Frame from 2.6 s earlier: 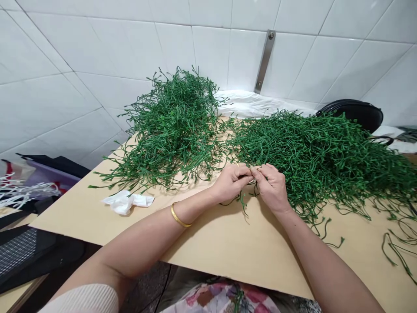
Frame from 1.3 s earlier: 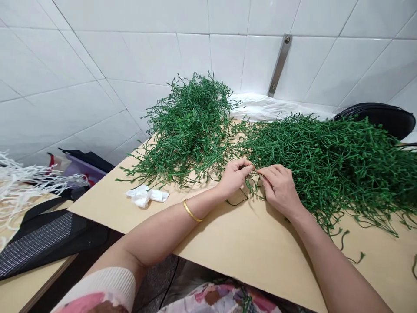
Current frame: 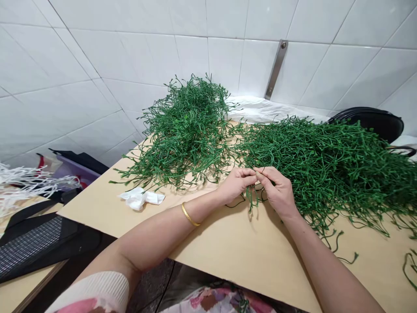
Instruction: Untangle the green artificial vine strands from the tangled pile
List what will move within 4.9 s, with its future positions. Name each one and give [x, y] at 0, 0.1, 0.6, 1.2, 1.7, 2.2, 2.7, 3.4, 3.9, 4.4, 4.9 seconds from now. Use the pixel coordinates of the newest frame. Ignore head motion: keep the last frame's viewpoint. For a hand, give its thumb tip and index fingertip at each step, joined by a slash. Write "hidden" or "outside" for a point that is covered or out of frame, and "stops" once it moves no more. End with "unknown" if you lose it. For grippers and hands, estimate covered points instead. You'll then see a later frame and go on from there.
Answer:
green artificial vine strands: [253, 187] [253, 187] [263, 190] [259, 176] [266, 184] [257, 163] [257, 171] [260, 179] [260, 178] [259, 183] [257, 186]
left hand: [262, 179]/[260, 182] [263, 179]/[260, 183] [268, 185]/[267, 191] [253, 169]/[255, 163] [263, 185]/[268, 179] [255, 169]/[255, 165] [256, 170]/[256, 170] [257, 173]/[256, 172] [256, 172]/[258, 169] [259, 173]/[252, 173] [261, 176]/[252, 175]
right hand: [259, 176]/[253, 173] [259, 176]/[254, 176] [286, 163]/[277, 171] [286, 163]/[279, 174] [271, 161]/[268, 169] [255, 143]/[256, 148] [256, 155]/[255, 163] [272, 179]/[262, 175] [273, 174]/[272, 179] [279, 169]/[273, 169] [259, 182]/[263, 173]

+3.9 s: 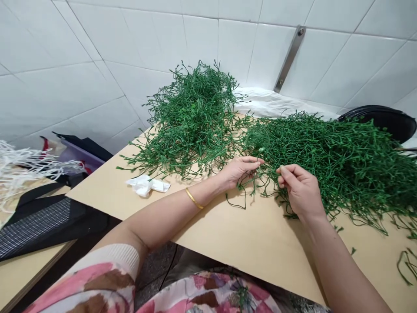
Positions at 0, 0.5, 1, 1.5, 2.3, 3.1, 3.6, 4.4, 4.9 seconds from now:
green artificial vine strands: [266, 172] [265, 177] [262, 180] [259, 181] [262, 181] [264, 179] [262, 176] [267, 176] [266, 171]
left hand: [262, 166]/[264, 163] [265, 168]/[258, 167] [267, 170]/[258, 169] [263, 169]/[256, 169] [264, 176]/[259, 176] [268, 173]/[259, 174] [265, 171]/[259, 173] [266, 180]/[270, 185] [268, 172]/[267, 175]
right hand: [280, 169]/[278, 174] [287, 165]/[280, 165] [265, 176]/[268, 168] [261, 182]/[260, 174] [266, 174]/[263, 179] [265, 173]/[263, 180] [263, 173]/[258, 166] [268, 172]/[267, 176] [273, 171]/[271, 171]

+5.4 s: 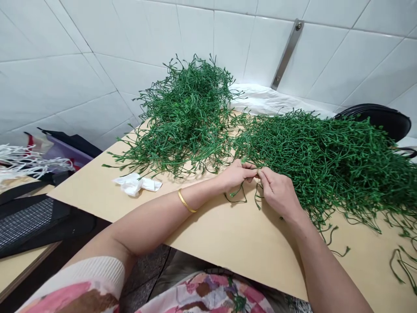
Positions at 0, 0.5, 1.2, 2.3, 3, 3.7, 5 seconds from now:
green artificial vine strands: [257, 174] [268, 186] [253, 175] [263, 177] stops
left hand: [260, 172]/[253, 177] [268, 187]/[259, 187] [255, 158]/[261, 162] [264, 169]/[261, 174] [260, 171]/[257, 174] stops
right hand: [260, 174]/[262, 184] [276, 187]/[268, 202] [305, 156]/[323, 140] [272, 178]/[266, 177] [270, 173]/[265, 172] [274, 171]/[270, 172] [264, 177]/[260, 178]

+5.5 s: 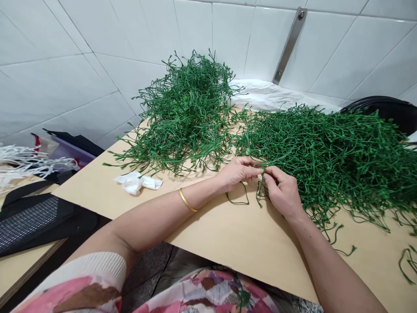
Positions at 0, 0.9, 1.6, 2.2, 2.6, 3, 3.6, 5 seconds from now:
green artificial vine strands: [263, 174] [257, 175] [259, 176] [256, 176] [270, 181] [261, 172] [262, 167] [273, 181]
left hand: [265, 172]/[264, 167] [259, 174]/[259, 179] [262, 180]/[260, 172] [268, 170]/[256, 179] [274, 168]/[262, 180] [255, 150]/[264, 156] [263, 160]/[267, 162] [260, 166]/[264, 170]
right hand: [265, 176]/[260, 179] [258, 174]/[260, 171] [264, 173]/[265, 174] [259, 179]/[259, 185] [282, 180]/[285, 186] [281, 163]/[286, 169] [261, 171]/[265, 166] [286, 172]/[278, 182]

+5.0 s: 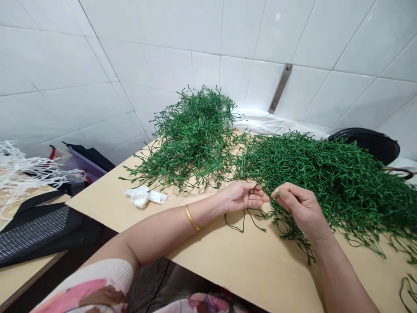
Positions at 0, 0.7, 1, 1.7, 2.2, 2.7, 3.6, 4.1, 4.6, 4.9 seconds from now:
green artificial vine strands: [269, 198] [273, 193] [285, 184] [280, 170] [272, 166] [277, 165] [266, 175] [262, 191] [259, 194] [253, 189]
left hand: [258, 184]/[261, 188] [279, 202]/[279, 208] [281, 192]/[276, 191] [263, 160]/[254, 163] [249, 157]/[248, 161] [254, 162]/[253, 158] [271, 163]/[266, 163] [264, 168]/[259, 172] [267, 183]/[262, 178] [259, 179]/[253, 175]
right hand: [279, 190]/[274, 199] [270, 179]/[271, 185] [287, 168]/[284, 174] [299, 177]/[303, 187] [301, 171]/[296, 177] [308, 169]/[302, 172] [270, 192]/[266, 182] [264, 190]/[266, 177] [278, 191]/[272, 188] [280, 191]/[276, 185]

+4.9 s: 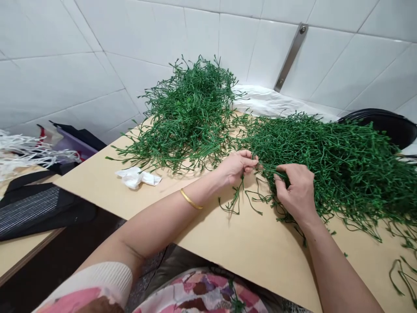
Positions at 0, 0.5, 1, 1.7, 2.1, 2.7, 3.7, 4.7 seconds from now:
green artificial vine strands: [251, 174] [238, 168] [239, 174] [233, 172] [241, 177] [249, 177] [258, 174] [257, 176]
left hand: [259, 164]/[252, 159] [243, 144]/[243, 142] [251, 148]/[248, 149] [246, 147]/[240, 147] [259, 155]/[250, 156] [261, 166]/[258, 161] [264, 169]/[256, 162] [263, 173]/[262, 168]
right hand: [279, 177]/[276, 170] [224, 227]/[215, 209] [254, 185]/[254, 174] [254, 187]/[257, 174] [264, 180]/[262, 171] [271, 176]/[271, 168] [269, 176]/[263, 167] [260, 179]/[263, 181]

